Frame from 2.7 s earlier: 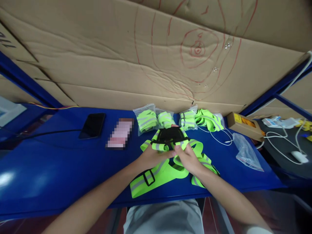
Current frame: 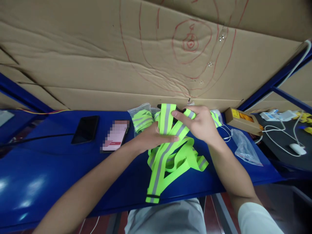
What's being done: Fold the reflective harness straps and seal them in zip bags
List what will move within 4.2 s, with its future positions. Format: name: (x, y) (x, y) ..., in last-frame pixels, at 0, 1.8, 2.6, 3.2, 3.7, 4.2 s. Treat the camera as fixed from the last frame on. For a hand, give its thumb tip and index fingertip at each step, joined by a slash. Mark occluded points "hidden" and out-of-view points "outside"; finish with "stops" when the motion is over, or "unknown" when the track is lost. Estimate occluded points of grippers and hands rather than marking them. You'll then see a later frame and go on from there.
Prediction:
neon green reflective harness: (172, 146) (173, 146) (174, 144) (177, 137) (173, 138) (167, 141)
left hand: (181, 140)/(180, 129) (183, 154)/(183, 157) (180, 148)/(183, 138) (187, 149)/(185, 142) (181, 146)/(170, 148) unknown
right hand: (171, 112)/(178, 120) (175, 114)/(173, 121) (169, 136)/(162, 113) (175, 118)/(172, 115) (171, 115)/(169, 111) (159, 135)/(162, 130)

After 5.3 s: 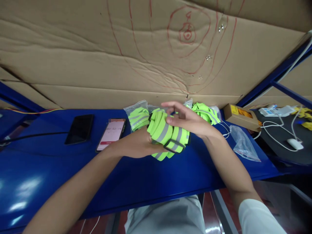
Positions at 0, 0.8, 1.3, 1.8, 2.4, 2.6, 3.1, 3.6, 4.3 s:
neon green reflective harness: (168, 133) (172, 128) (167, 133) (164, 134) (170, 126) (171, 123) (172, 127) (164, 123) (168, 132)
left hand: (173, 149)/(177, 144) (176, 147)/(176, 139) (175, 144)/(172, 142) (173, 138)/(169, 135) (176, 140)/(175, 142) (175, 139)/(174, 141) (172, 147)/(172, 147) (173, 139)/(174, 135) (164, 139)/(167, 130)
right hand: (166, 120)/(160, 111) (170, 116)/(177, 118) (165, 115)/(164, 112) (156, 127)/(159, 123) (169, 115)/(171, 120) (170, 113)/(173, 119) (170, 107)/(166, 124) (160, 123)/(157, 112) (166, 127)/(163, 126)

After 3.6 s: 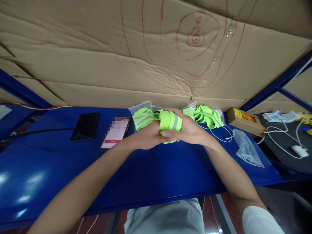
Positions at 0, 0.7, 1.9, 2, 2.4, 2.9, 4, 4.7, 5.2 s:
neon green reflective harness: (169, 124) (173, 133) (115, 118) (116, 119) (152, 139) (165, 153) (158, 142) (158, 146) (155, 139)
clear plastic zip bag: (248, 150) (248, 150) (242, 143) (243, 145) (244, 128) (171, 123) (166, 124) (170, 125) (159, 120)
left hand: (178, 140)/(179, 136) (169, 140)/(171, 131) (101, 102)/(117, 102) (105, 103)/(118, 103) (148, 133)/(147, 126) (167, 152)/(166, 145) (156, 134)/(152, 130) (156, 131)/(155, 133) (147, 130)/(145, 130)
right hand: (166, 124)/(163, 113) (172, 128)/(168, 127) (242, 153)/(248, 145) (246, 158)/(248, 149) (239, 148)/(243, 139) (174, 139)/(172, 139) (170, 145)/(169, 146) (173, 144)/(171, 141) (161, 153)/(161, 148)

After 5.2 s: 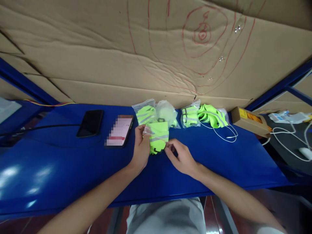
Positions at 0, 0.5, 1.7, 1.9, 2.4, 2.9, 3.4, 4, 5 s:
neon green reflective harness: (158, 137) (165, 135) (179, 132) (167, 150) (155, 167) (161, 162) (160, 162) (160, 167) (164, 174)
clear plastic zip bag: (163, 118) (158, 119) (181, 132) (168, 150) (159, 160) (163, 156) (161, 156) (161, 162) (165, 169)
left hand: (151, 129)/(149, 128) (164, 136)/(156, 124) (171, 160)/(166, 138) (171, 156)/(167, 128) (167, 143)/(168, 147) (160, 131)/(168, 133) (159, 130)/(163, 132) (163, 133)/(168, 135) (168, 139)/(169, 142)
right hand: (165, 151)/(164, 147) (168, 146)/(171, 134) (186, 133)/(191, 133) (184, 147)/(176, 136) (181, 150)/(184, 151) (182, 143)/(182, 136) (178, 143)/(181, 145) (175, 147)/(175, 144) (172, 146)/(173, 145)

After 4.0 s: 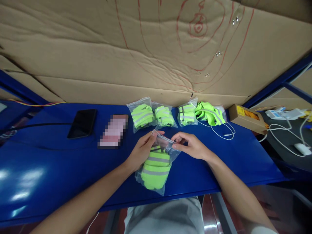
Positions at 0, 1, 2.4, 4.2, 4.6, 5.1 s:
neon green reflective harness: (156, 168) (160, 174) (160, 176) (168, 145) (153, 110) (154, 110)
clear plastic zip bag: (157, 162) (161, 170) (161, 172) (171, 141) (154, 108) (154, 108)
neon green reflective harness: (210, 113) (210, 113) (210, 113) (210, 113) (210, 113) (204, 111)
left hand: (159, 133)/(164, 134) (164, 139)/(165, 141) (165, 145)/(164, 146) unknown
right hand: (172, 146)/(172, 143) (169, 146)/(169, 145) (169, 148)/(170, 147) (190, 125)/(185, 130) (209, 113)/(205, 112) (201, 111)/(204, 104)

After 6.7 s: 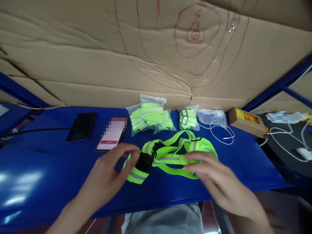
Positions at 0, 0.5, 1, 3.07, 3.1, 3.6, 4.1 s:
neon green reflective harness: (168, 156) (178, 171) (194, 178) (160, 157) (160, 157) (161, 158) (170, 164)
left hand: (142, 158)/(142, 148) (142, 163)/(146, 161) (162, 169)/(169, 158) unknown
right hand: (200, 177)/(184, 165) (160, 168)/(156, 152) (177, 154)/(174, 148) unknown

